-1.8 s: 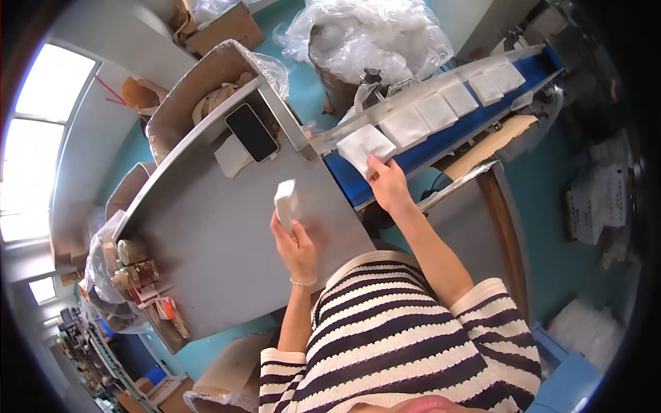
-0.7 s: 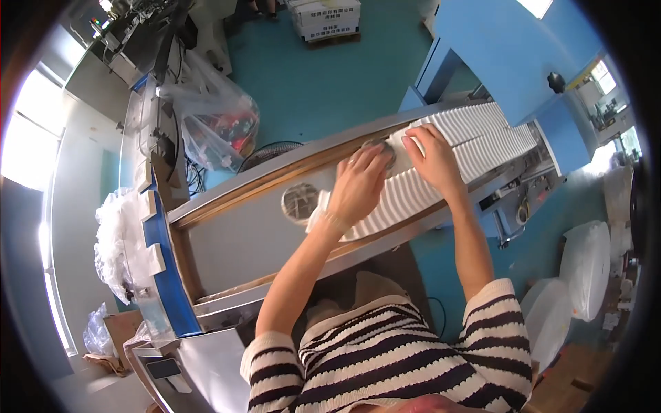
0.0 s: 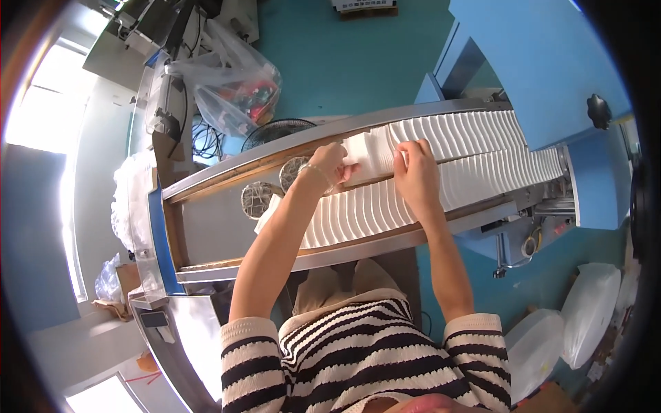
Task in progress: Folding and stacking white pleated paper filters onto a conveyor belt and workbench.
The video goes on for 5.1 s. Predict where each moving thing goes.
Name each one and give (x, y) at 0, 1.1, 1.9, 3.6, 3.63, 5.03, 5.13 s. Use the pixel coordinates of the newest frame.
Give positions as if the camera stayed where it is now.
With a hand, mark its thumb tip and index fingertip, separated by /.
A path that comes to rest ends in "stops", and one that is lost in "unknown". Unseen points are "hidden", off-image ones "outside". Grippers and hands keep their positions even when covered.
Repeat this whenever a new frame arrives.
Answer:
tape-wrapped cylindrical weight: (294, 173) (354, 158) (369, 151) stops
thick stack of folded white paper: (370, 154) (393, 135) (484, 406) outside outside (263, 340) (186, 281)
left hand: (348, 153)/(351, 156) (353, 159)/(339, 138) (458, 342)/(477, 313) outside/(490, 407) outside/(490, 410) (261, 310)/(255, 302) (189, 280)/(185, 275)
right hand: (400, 154)/(402, 149) (422, 146)/(419, 132) (472, 388)/(503, 375) outside outside (367, 319)/(364, 312) (340, 307)/(339, 303)

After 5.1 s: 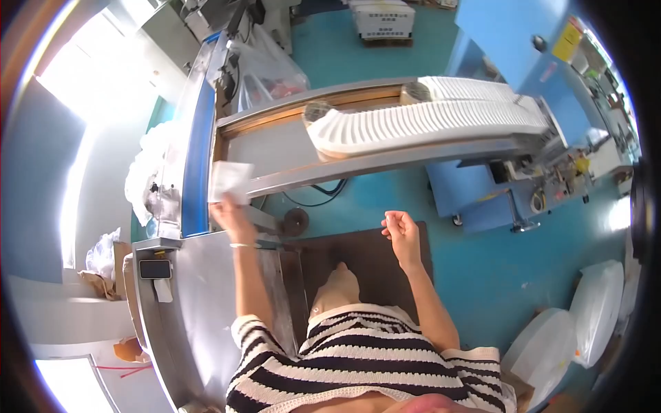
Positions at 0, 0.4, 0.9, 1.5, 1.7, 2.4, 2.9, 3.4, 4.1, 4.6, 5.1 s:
thick stack of folded white paper: (230, 182) (187, 211) (195, 130) hidden hidden hidden hidden hidden hidden hidden hidden
left hand: (225, 197)/(221, 194) (177, 219)/(180, 226) (310, 111)/(315, 96) (350, 172)/(357, 158) (357, 175)/(369, 160) (344, 180)/(356, 166) (337, 172)/(353, 158) (335, 168)/(352, 148) (334, 167)/(353, 149) (332, 170)/(348, 152) (332, 170)/(348, 152)
right hand: (390, 215)/(387, 218) (368, 207)/(368, 209) (363, 146)/(364, 134) (373, 168)/(380, 154) (376, 173)/(383, 156) (374, 165)/(368, 161) (374, 167)/(370, 159) (371, 161)/(369, 149) (368, 160)/(365, 148) (361, 162)/(362, 151) (362, 164)/(363, 153)

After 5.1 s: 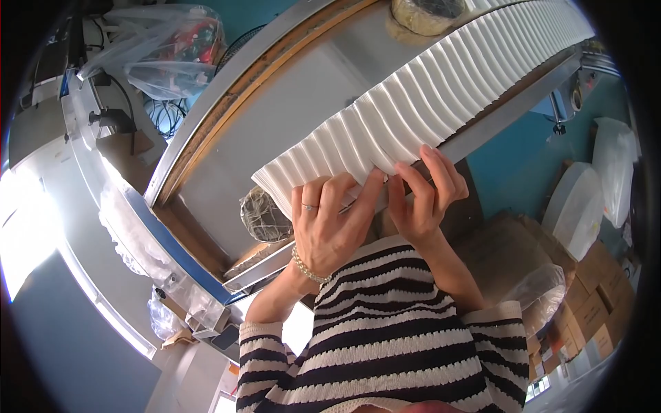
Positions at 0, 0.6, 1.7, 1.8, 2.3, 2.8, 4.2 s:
small stack of folded white paper: hidden hidden (256, 272) (256, 291) (262, 335) (305, 332) (520, 343)
single white paper sheet: hidden hidden hidden hidden hidden (253, 387) (255, 366)
left hand: (358, 202)/(378, 175) (357, 203)/(374, 177) (292, 280)/(240, 288) (293, 294)/(242, 303) (287, 331)/(259, 343) (312, 335)/(308, 330) (514, 337)/(514, 337)
right hand: (401, 172)/(402, 163) (398, 173)/(397, 168) (253, 260)/(226, 241) (246, 282)/(224, 273) (251, 329)/(241, 332) (237, 351)/(233, 348) (237, 329)/(238, 337)

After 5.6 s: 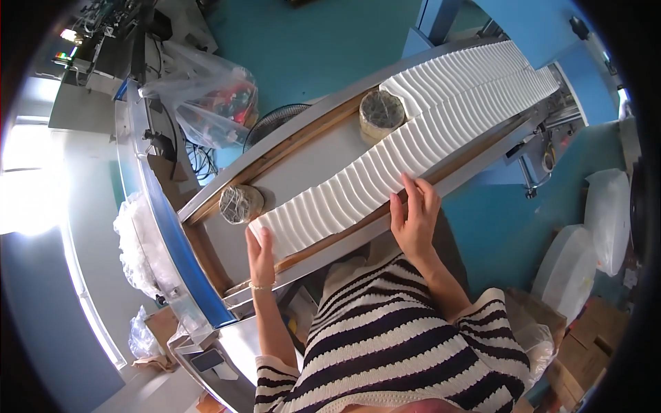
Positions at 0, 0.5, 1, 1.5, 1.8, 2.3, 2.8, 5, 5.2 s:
long row of folded white papers: (330, 204) (296, 220) (230, 325) (239, 349) (247, 341) (258, 357) (260, 359) (255, 365) (257, 366)
left hand: (261, 230)/(258, 217) (252, 242)/(252, 235) (238, 349)/(233, 346) (275, 363)/(283, 350) (226, 349)/(220, 354) (285, 378)/(286, 380) (276, 381)/(286, 391) (264, 366)/(263, 386) (264, 364)/(263, 385)
right hand: (396, 196)/(407, 175) (341, 222)/(351, 206) (252, 323)/(232, 296) (279, 376)/(285, 370) (276, 346)/(280, 343) (246, 338)/(245, 321) (242, 325)/(241, 321) (236, 332)/(240, 323) (230, 321)/(234, 318)

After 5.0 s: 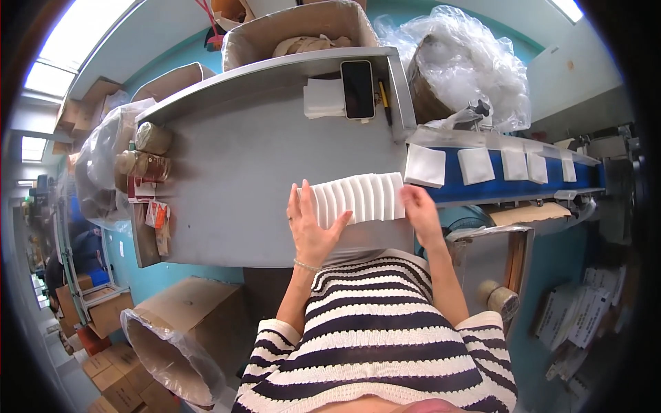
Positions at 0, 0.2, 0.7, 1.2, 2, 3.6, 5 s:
long row of folded white papers: (353, 199) (350, 199) (354, 200) (355, 203) (357, 204) (376, 204) hidden
small stack of folded white paper: hidden (411, 186) (466, 162) (466, 162) hidden hidden hidden
left hand: (348, 213)/(305, 182) (351, 212)/(308, 183) (363, 215)/(319, 182) (373, 216)/(330, 182) (377, 215)/(346, 183) (391, 222)/(366, 186) (468, 301)/(468, 292)
right hand: (405, 191)/(404, 191) (419, 190)/(414, 189) (402, 192)/(402, 190) (392, 202)/(391, 198) (397, 201)/(395, 199) (395, 204)/(393, 201) (409, 324)/(409, 320)

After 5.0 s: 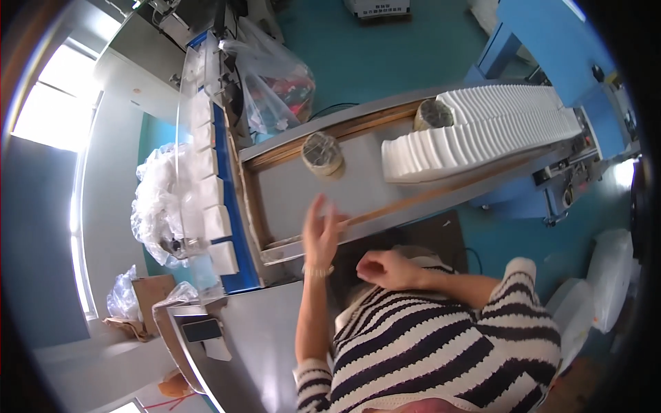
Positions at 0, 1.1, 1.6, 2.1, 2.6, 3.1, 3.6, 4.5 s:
tape-wrapped cylindrical weight: (322, 154) (426, 165) (470, 161) hidden hidden hidden hidden hidden
thick stack of folded white paper: (399, 160) (459, 165) (528, 231) (566, 332) outside outside outside (590, 367)
left hand: (324, 206)/(322, 200) (425, 185)/(419, 150) (524, 241)/(527, 226) (559, 341)/(567, 323) outside outside outside (587, 369)/(597, 345)
right hand: (361, 272)/(362, 268) (468, 183)/(481, 175) (523, 284)/(535, 276) (565, 349)/(573, 352) outside stops

